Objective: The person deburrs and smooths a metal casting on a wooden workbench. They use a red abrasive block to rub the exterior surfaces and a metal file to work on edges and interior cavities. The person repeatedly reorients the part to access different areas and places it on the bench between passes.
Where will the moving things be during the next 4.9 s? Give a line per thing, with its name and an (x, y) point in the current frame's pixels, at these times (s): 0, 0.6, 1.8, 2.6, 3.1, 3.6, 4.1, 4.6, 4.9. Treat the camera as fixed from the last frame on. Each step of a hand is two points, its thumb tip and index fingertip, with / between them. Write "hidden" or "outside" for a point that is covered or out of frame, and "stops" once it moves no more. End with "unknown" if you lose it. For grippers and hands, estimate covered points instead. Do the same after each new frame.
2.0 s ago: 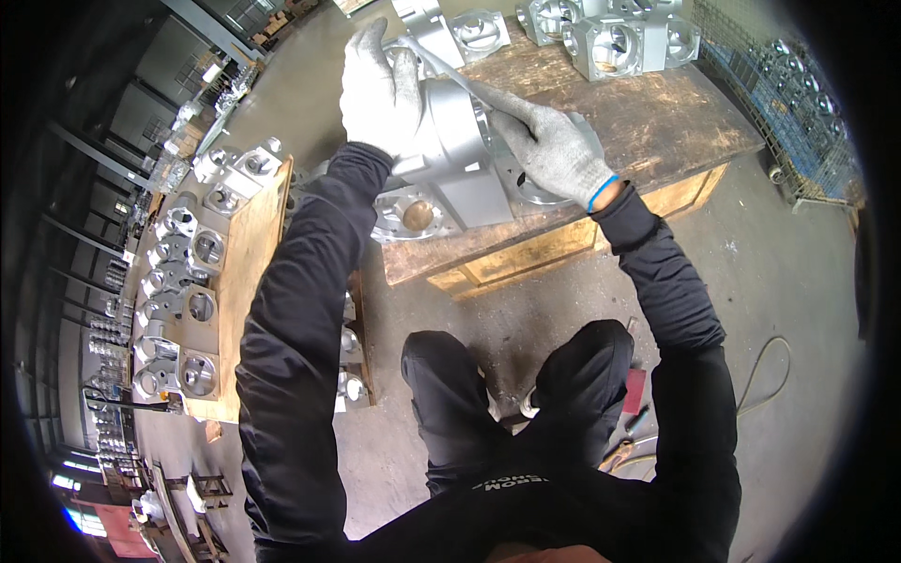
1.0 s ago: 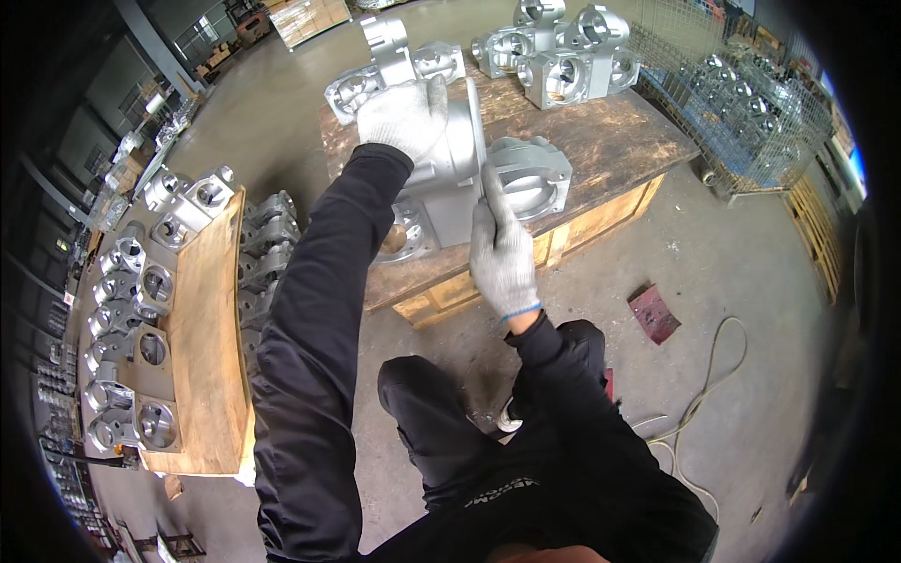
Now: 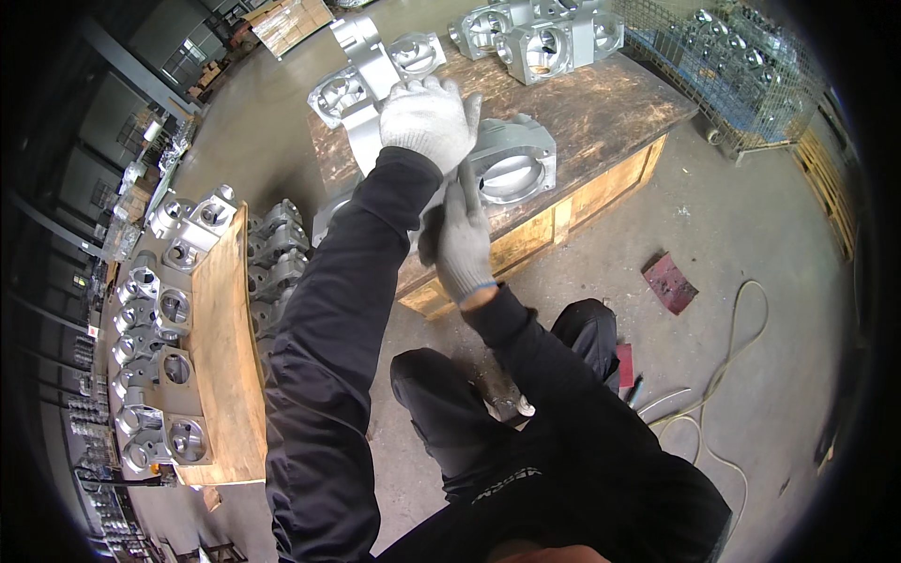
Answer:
silver metal casting: (450, 176) (399, 159) (425, 245) (432, 239) (438, 244) (441, 244) (433, 247) (417, 244) (403, 247)
metal hand file: (462, 166) (472, 173) (440, 243) (430, 296) (471, 316) (459, 342) (457, 326) (446, 295) (432, 273)
left hand: (474, 101)/(440, 97) (509, 86)/(493, 67) (482, 333)/(482, 322) (492, 345)/(488, 329) (492, 345)/(487, 332) (493, 342)/(486, 326) (488, 336)/(483, 329) (474, 317)/(473, 307) (457, 297)/(462, 282)
right hand: (443, 205)/(452, 177) (473, 170)/(466, 176) (480, 215)/(470, 225) (487, 259)/(465, 267) (529, 294)/(489, 304) (520, 322)/(497, 310) (506, 300)/(487, 293) (515, 278)/(462, 280) (502, 260)/(455, 259)

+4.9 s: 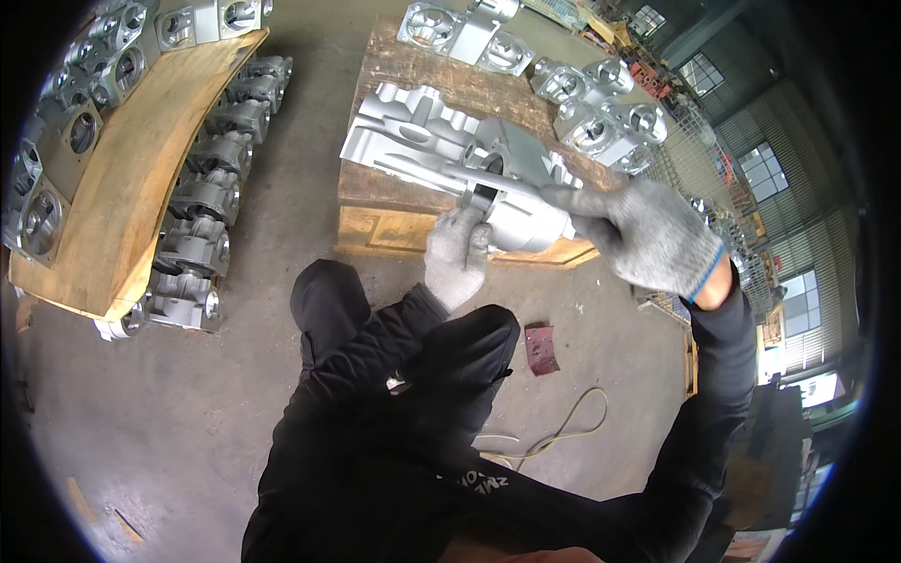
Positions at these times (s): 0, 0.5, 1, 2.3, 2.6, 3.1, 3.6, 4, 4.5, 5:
silver metal casting: (467, 158) (472, 147) (476, 136) (485, 131) (482, 131) stops
metal hand file: (512, 187) (482, 156) (499, 140) (527, 65) (528, 67) (518, 61) (516, 70) (524, 78) (509, 84) (497, 58)
left hand: (487, 224)/(481, 218) (493, 204)/(489, 201) (496, 193)/(491, 193) (507, 99)/(503, 103) (510, 95)/(505, 99) (509, 94)/(503, 97) (511, 122)/(498, 112) stops
right hand: (579, 214)/(541, 191) (566, 208)/(534, 182) (571, 174)/(541, 147) (561, 95)/(549, 80) (547, 83)/(553, 84) (556, 79)/(535, 68) (547, 83)/(534, 76) (552, 94)/(534, 82) (561, 107)/(547, 97) (541, 78)/(526, 72)

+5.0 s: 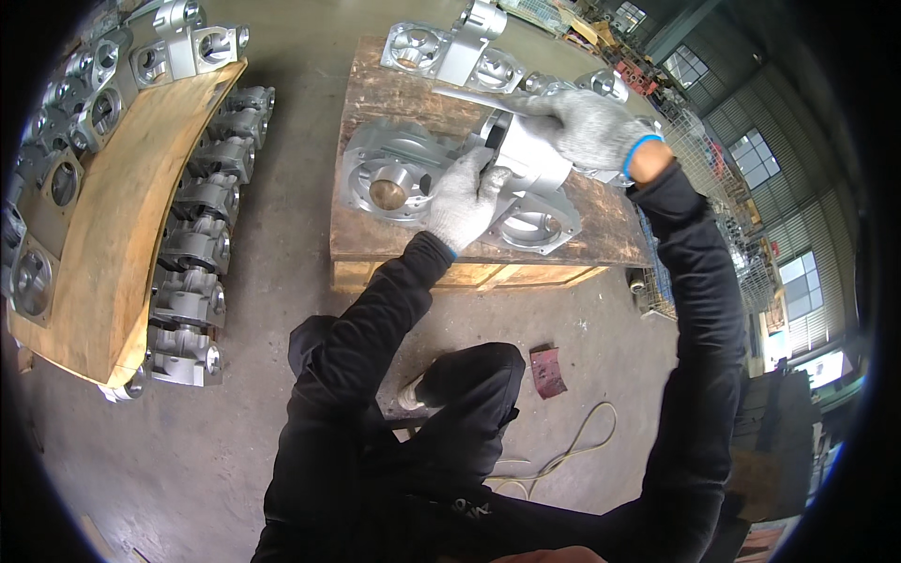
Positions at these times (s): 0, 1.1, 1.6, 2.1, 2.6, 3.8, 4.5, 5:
silver metal casting: (476, 175) (479, 190) (481, 201) (478, 200) (472, 198) (482, 192) (482, 189) (473, 189)
metal hand file: (496, 103) (529, 182) (509, 195) (536, 224) (478, 197) (607, 174) (568, 135) (516, 117)
left hand: (505, 171)/(496, 161) (361, 197)/(357, 146) (378, 222)/(359, 168) (368, 221)/(357, 171) (366, 224)/(355, 171) (510, 104)/(517, 95) (499, 113)/(494, 133) (507, 159)/(506, 173)
right hand: (546, 126)/(529, 117) (576, 211)/(548, 188) (576, 252)/(547, 222) (559, 261)/(539, 227) (512, 257)/(497, 227) (622, 234)/(623, 201) (605, 171)/(589, 147) (571, 139)/(553, 120)

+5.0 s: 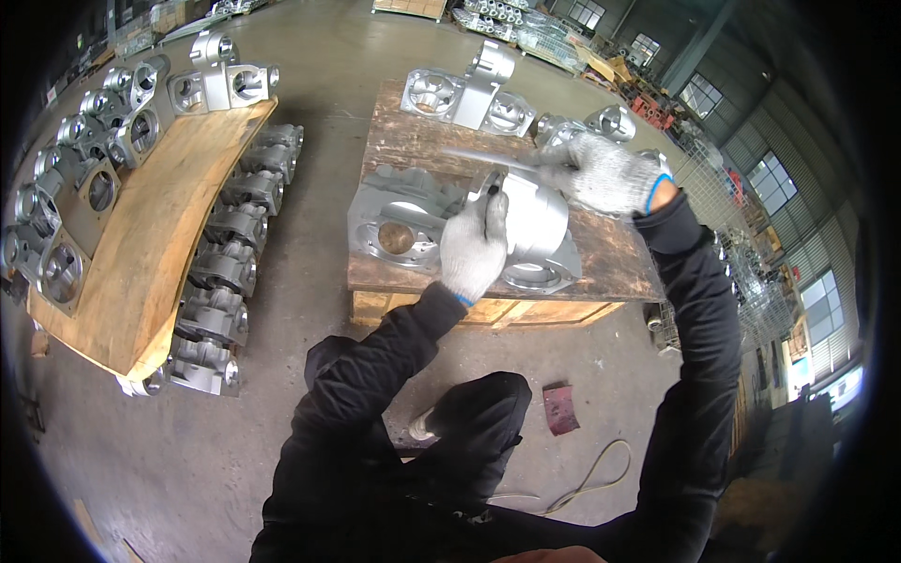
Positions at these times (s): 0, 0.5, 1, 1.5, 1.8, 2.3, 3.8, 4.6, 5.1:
silver metal casting: (472, 228) (462, 259) (462, 264) (470, 240) (474, 233) (477, 234) (470, 246) stops
metal hand file: (507, 162) (542, 276) (512, 314) (555, 172) (521, 225) (482, 259) (473, 257) (438, 238) (425, 260)
left hand: (500, 200)/(501, 213) (486, 338)/(483, 338) (482, 350)/(480, 347) (503, 198)/(497, 205) (441, 155)/(436, 152) (374, 217)/(365, 216) (384, 285)/(368, 256) (395, 288)/(374, 254) (396, 287)/(376, 254)
right hand: (554, 179)/(542, 163) (609, 280)/(585, 262) (565, 314)/(551, 305) (597, 245)/(590, 203) (536, 294)/(538, 259) (503, 305)/(503, 281) (471, 305)/(478, 275) (447, 299)/(451, 265) (436, 306)/(434, 272)

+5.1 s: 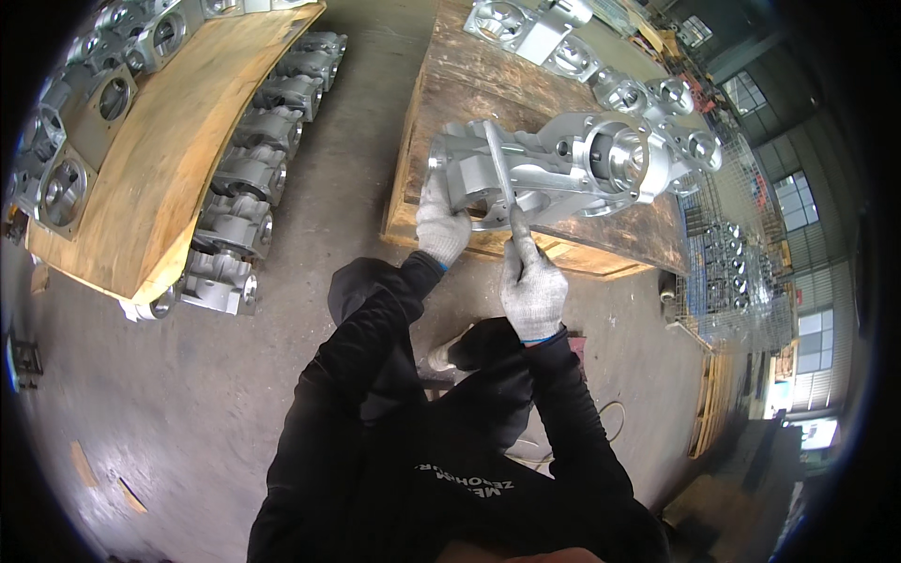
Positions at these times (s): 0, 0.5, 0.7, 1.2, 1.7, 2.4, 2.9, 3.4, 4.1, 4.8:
metal hand file: (505, 183) (485, 166) (466, 160) (470, 185) (576, 217) (602, 211) (617, 213) (555, 150) (515, 141) (502, 141)
left hand: (454, 208)/(436, 170) (455, 206)/(442, 171) (458, 206)/(444, 171) (450, 224)/(424, 190) (570, 188)/(570, 226) (581, 180)/(584, 212) (578, 174)/(581, 206) (518, 198)/(510, 169) (472, 190)/(494, 149) (473, 198)/(462, 138)
right hand: (509, 234)/(514, 197) (493, 228)/(498, 193) (487, 230)/(487, 192) (486, 248)/(490, 216) (600, 275)/(593, 248) (632, 234)/(622, 223) (644, 243)/(629, 210) (561, 159)/(561, 159) (536, 134)/(547, 147) (519, 152)/(523, 152)

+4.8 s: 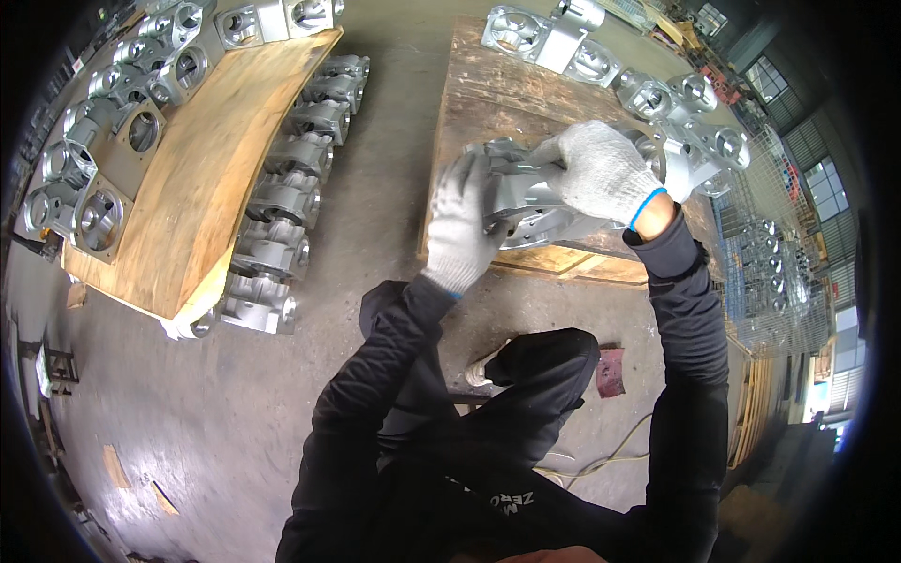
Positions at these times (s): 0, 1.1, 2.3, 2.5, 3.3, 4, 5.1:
metal hand file: (521, 160) (467, 141) (484, 128) (485, 126) (468, 133) (480, 131) (473, 154)
left hand: (498, 218)/(481, 161) (479, 217)/(462, 178) (474, 201)/(459, 164) (474, 202)/(458, 163) (471, 201)/(457, 160) (473, 199)/(459, 166) (467, 196)/(449, 157)
right hand: (538, 172)/(543, 170) (496, 142)/(485, 136) (518, 133)/(506, 118) (510, 130)/(501, 122) (501, 137)/(493, 127) (498, 123)/(499, 119) (513, 164)/(511, 159)

